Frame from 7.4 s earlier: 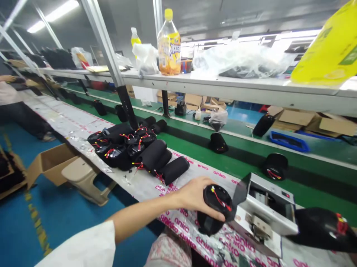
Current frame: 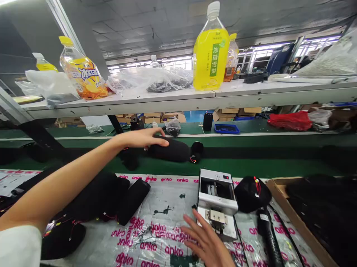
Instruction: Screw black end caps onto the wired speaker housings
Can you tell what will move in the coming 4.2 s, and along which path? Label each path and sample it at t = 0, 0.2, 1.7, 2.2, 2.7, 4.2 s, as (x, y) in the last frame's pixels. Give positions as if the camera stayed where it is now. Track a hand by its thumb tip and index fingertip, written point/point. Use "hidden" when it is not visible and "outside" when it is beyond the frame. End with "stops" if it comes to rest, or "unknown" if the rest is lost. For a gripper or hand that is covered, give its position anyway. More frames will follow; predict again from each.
black wired speaker housing: (170, 151) (200, 209) outside hidden hidden hidden
left hand: (168, 143)/(162, 138) (192, 220)/(189, 189) unknown

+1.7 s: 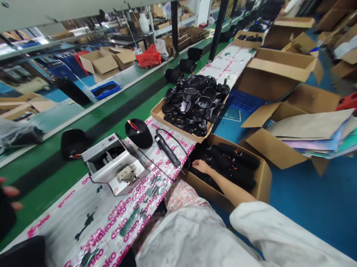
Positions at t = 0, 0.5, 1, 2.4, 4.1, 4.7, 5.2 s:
black wired speaker housing: hidden (201, 189) (207, 158) hidden hidden hidden hidden
black wired speaker housing: hidden hidden hidden (77, 256) hidden (99, 246) (98, 246)
black end cap with strap: hidden hidden hidden (175, 150) (129, 193) (126, 193) (111, 198)
right hand: (189, 167)/(189, 166) (211, 185)/(195, 190) (199, 154)/(201, 152) (181, 149)/(178, 150) (126, 195)/(120, 182) (121, 185)/(115, 183) (109, 197)/(101, 183)

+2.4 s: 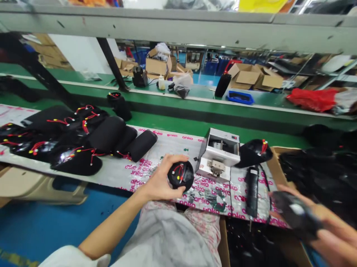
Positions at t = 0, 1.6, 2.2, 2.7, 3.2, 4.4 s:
black wired speaker housing: (181, 176) hidden (191, 187) (193, 188) (195, 185) (193, 183)
black end cap with strap: (295, 213) (219, 183) (214, 179) (219, 174) (217, 172) (214, 178)
right hand: (313, 225)/(300, 218) (226, 185)/(214, 166) (226, 174)/(210, 162) (228, 176)/(216, 157) (225, 179)/(215, 155) (221, 189)/(215, 163)

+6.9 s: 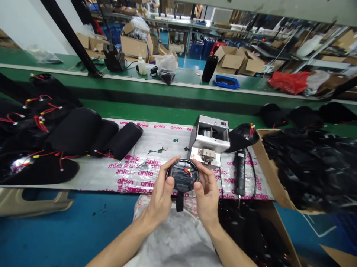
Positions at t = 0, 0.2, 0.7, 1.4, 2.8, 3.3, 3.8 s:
black electric screwdriver: (240, 173) (240, 173) (240, 173) (240, 173) (334, 181) (231, 143) (224, 163)
left hand: (170, 176)/(177, 160) (167, 173)/(174, 161) (168, 171)/(174, 161) (180, 154)/(191, 161) (190, 155)/(197, 169) stops
right hand: (193, 180)/(195, 165) (192, 180)/(193, 166) (191, 180)/(191, 167) (194, 176)/(192, 166) outside/(282, 173) (274, 134)/(216, 143) unknown

